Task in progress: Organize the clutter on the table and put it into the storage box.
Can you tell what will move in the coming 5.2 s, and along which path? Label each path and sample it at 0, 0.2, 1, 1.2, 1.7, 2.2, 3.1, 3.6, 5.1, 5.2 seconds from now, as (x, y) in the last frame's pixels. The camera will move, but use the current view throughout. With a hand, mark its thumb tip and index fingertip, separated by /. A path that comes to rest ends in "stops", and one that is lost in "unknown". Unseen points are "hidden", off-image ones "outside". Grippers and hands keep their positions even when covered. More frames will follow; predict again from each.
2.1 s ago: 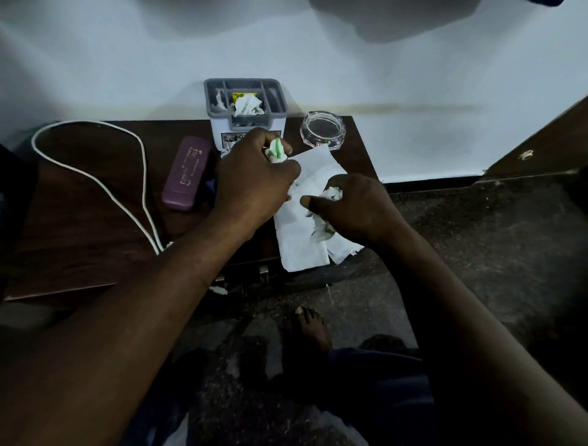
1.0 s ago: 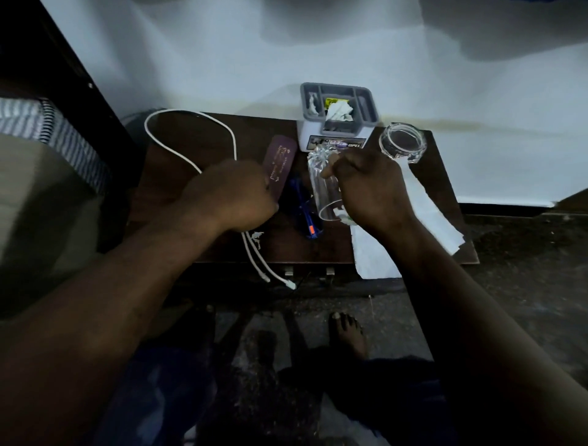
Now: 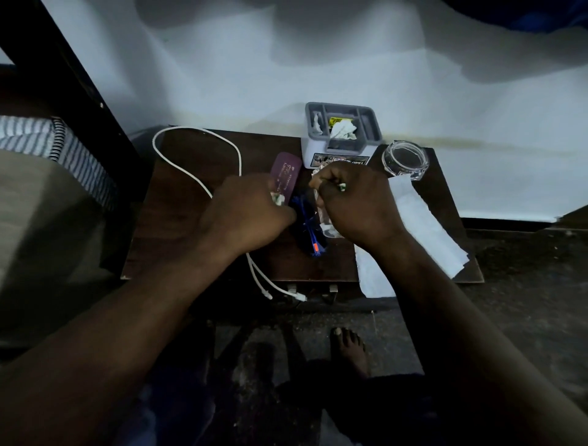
crumpled white and green paper scraps: (277, 198) (284, 176) (302, 145) (306, 167) hidden hidden hidden hidden hidden hidden
bunch of crumpled white paper scraps: (341, 188) (341, 190) (360, 161) (364, 155) (370, 137) (376, 119) (358, 134) (348, 143) (321, 144) (338, 128)
crumpled white tissue wad: (344, 130) (344, 130) (344, 130) (344, 130) (343, 123) (352, 117) (362, 130) hidden hidden hidden
left hand: (292, 212)/(273, 208) (299, 193)/(281, 187) (325, 122)/(313, 165) (308, 122)/(314, 158) (311, 131)/(320, 133) (314, 140)/(323, 122) (323, 147)/(325, 138) (315, 145)/(317, 141) (313, 124)/(308, 136) (314, 124)/(310, 136)
right hand: (325, 184)/(309, 186) (326, 188)/(312, 190) (340, 143)/(338, 170) (352, 152)/(339, 144) (343, 153)/(332, 119) (356, 111)/(366, 110) (361, 124)/(356, 137) (342, 141)/(325, 128) (310, 144)/(313, 142) (324, 124)/(319, 122)

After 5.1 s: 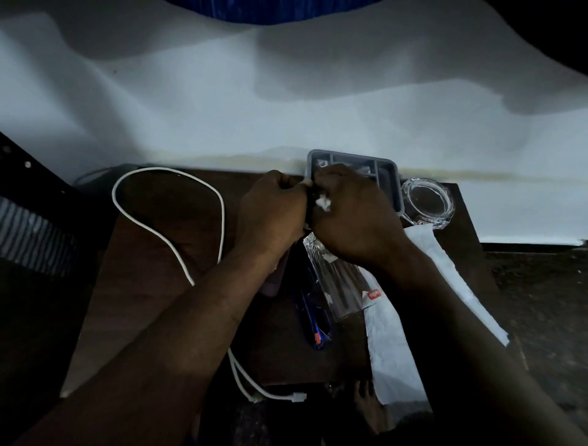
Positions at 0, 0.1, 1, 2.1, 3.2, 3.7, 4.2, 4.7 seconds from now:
gray and white compartment storage box: (354, 182) (346, 180) (351, 183) (340, 185) (337, 176) (332, 173) stops
crumpled white and green paper scraps: hidden hidden (295, 199) (306, 208) (306, 210) (342, 257) (399, 287) (439, 336)
bunch of crumpled white paper scraps: (323, 202) (345, 187) (349, 215) (381, 215) (390, 230) (416, 289) (410, 305) (456, 371)
white paper scrap with blue mark: (322, 164) (319, 176) (324, 178) (377, 169) (428, 190) hidden hidden hidden
left hand: (312, 177)/(307, 188) (313, 178)/(309, 190) (312, 197)/(312, 173) (316, 209)/(311, 192) (324, 213)/(312, 164) (362, 238)/(356, 252) (434, 286)/(425, 299) (475, 346)/(446, 346)
right hand: (309, 203)/(313, 197) (327, 183)/(321, 176) (340, 217)/(333, 171) (399, 164)/(405, 182) (406, 184)/(409, 181) (471, 181)/(407, 244) (417, 271)/(412, 254) (500, 315)/(428, 311)

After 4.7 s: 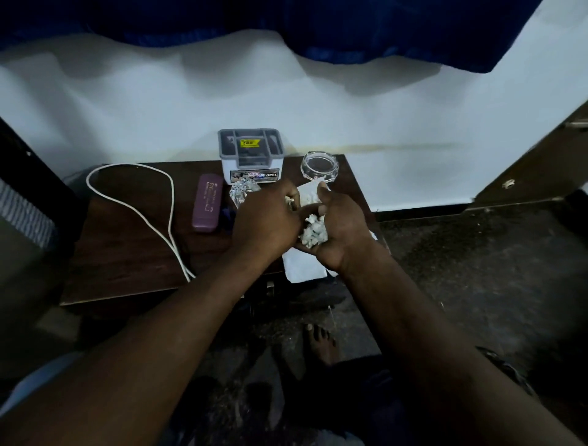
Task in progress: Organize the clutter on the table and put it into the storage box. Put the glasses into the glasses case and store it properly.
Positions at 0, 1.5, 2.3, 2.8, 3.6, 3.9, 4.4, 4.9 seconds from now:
crumpled white and green paper scraps: (290, 202) (570, 404) (568, 416) (514, 423) hidden hidden hidden hidden
bunch of crumpled white paper scraps: (313, 231) (577, 413) (587, 427) (521, 433) hidden hidden hidden hidden
left hand: (310, 204)/(294, 207) (559, 367)/(579, 404) (542, 406)/(553, 406) (509, 420)/(502, 405) (528, 345)/(540, 349) (411, 301)/(419, 297) (210, 288)/(224, 276) (218, 261)/(225, 253)
right hand: (320, 186)/(296, 203) (568, 414)/(565, 391) (586, 445)/outside (507, 439)/(519, 426) (531, 369)/(530, 364) (424, 319)/(419, 313) (233, 303)/(234, 280) (235, 255)/(232, 246)

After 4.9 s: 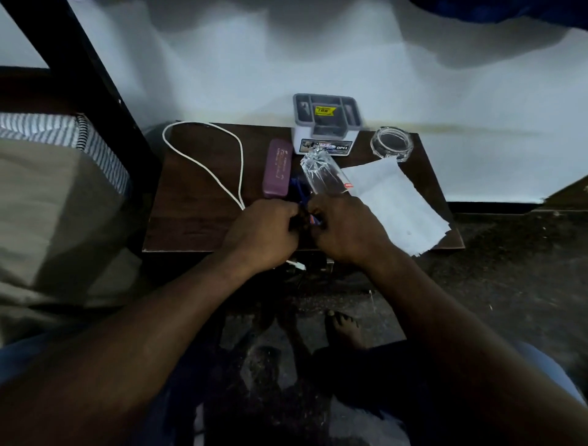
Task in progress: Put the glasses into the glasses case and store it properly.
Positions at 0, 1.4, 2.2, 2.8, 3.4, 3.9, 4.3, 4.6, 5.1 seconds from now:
purple glasses case: (277, 168) (278, 160) (281, 165) (286, 152) (274, 162) (271, 174) (274, 178) (282, 170) (282, 164)
left hand: (296, 230)/(301, 223) (286, 210)/(287, 189) (263, 157)/(258, 156) (264, 148)/(252, 132) (272, 148)/(264, 149) (271, 150)/(270, 157) (272, 153)/(272, 162) (261, 161)/(261, 155) (254, 175)/(263, 148)
right hand: (311, 227)/(307, 216) (292, 239)/(299, 215) (289, 192)/(298, 186) (299, 148)/(309, 142) (291, 163)/(292, 157) (284, 162)/(288, 172) (288, 163)/(298, 179) (301, 148)/(307, 168) (320, 142)/(303, 162)

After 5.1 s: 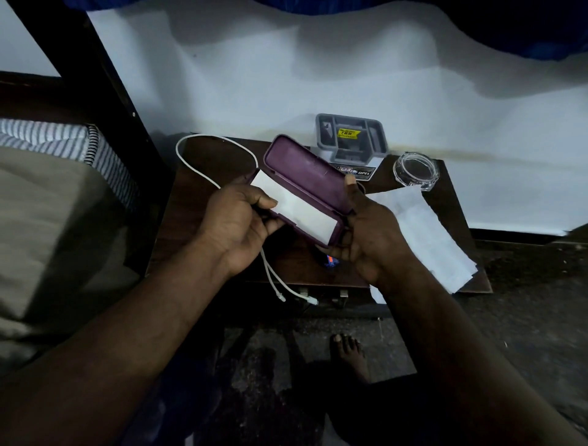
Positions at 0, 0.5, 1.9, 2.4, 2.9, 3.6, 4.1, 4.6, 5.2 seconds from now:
purple glasses case: (301, 193) (303, 190) (263, 187) (262, 188) (257, 185) (291, 198) (294, 198) (294, 198) (292, 202)
blue-framed glasses: (330, 259) (330, 259) (320, 228) (316, 225) (317, 223) (289, 219) (285, 227) stops
left hand: (273, 206)/(284, 177) (272, 196)/(282, 183) (225, 147)/(247, 165) (226, 148)/(247, 167) (221, 145)/(240, 161) (252, 164)/(283, 189) (259, 162)/(286, 192) (254, 161)/(285, 188) (256, 163)/(281, 182)
right hand: (347, 176)/(326, 193) (354, 178)/(331, 189) (303, 231)/(304, 227) (292, 257)/(312, 247) (331, 231)/(326, 225) (305, 226)/(294, 215) (303, 232)/(290, 223) (295, 230)/(289, 219) (345, 172)/(352, 178)

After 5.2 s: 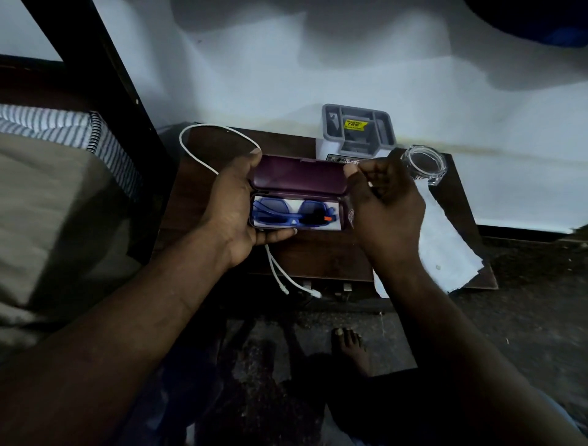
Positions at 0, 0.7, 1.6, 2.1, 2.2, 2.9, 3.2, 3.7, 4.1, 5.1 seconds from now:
purple glasses case: (298, 193) (308, 194) (302, 184) (277, 174) (277, 174) (289, 164) (290, 159) (286, 146) (291, 142) (290, 138)
left hand: (262, 152)/(287, 173) (289, 185)/(288, 181) (283, 176)/(275, 172) (266, 172)/(257, 169) (266, 172)/(254, 168) (279, 175)/(264, 148) (277, 176)/(266, 148) (275, 162)/(265, 138) (276, 154)/(274, 126) (272, 148)/(274, 119)
right hand: (353, 162)/(359, 169) (330, 189)/(341, 179) (327, 186)/(339, 174) (315, 189)/(332, 166) (306, 196)/(324, 164) (302, 164)/(310, 145) (300, 159)/(303, 148) (286, 192)/(294, 186) (285, 197)/(290, 194) (285, 216)/(294, 206)

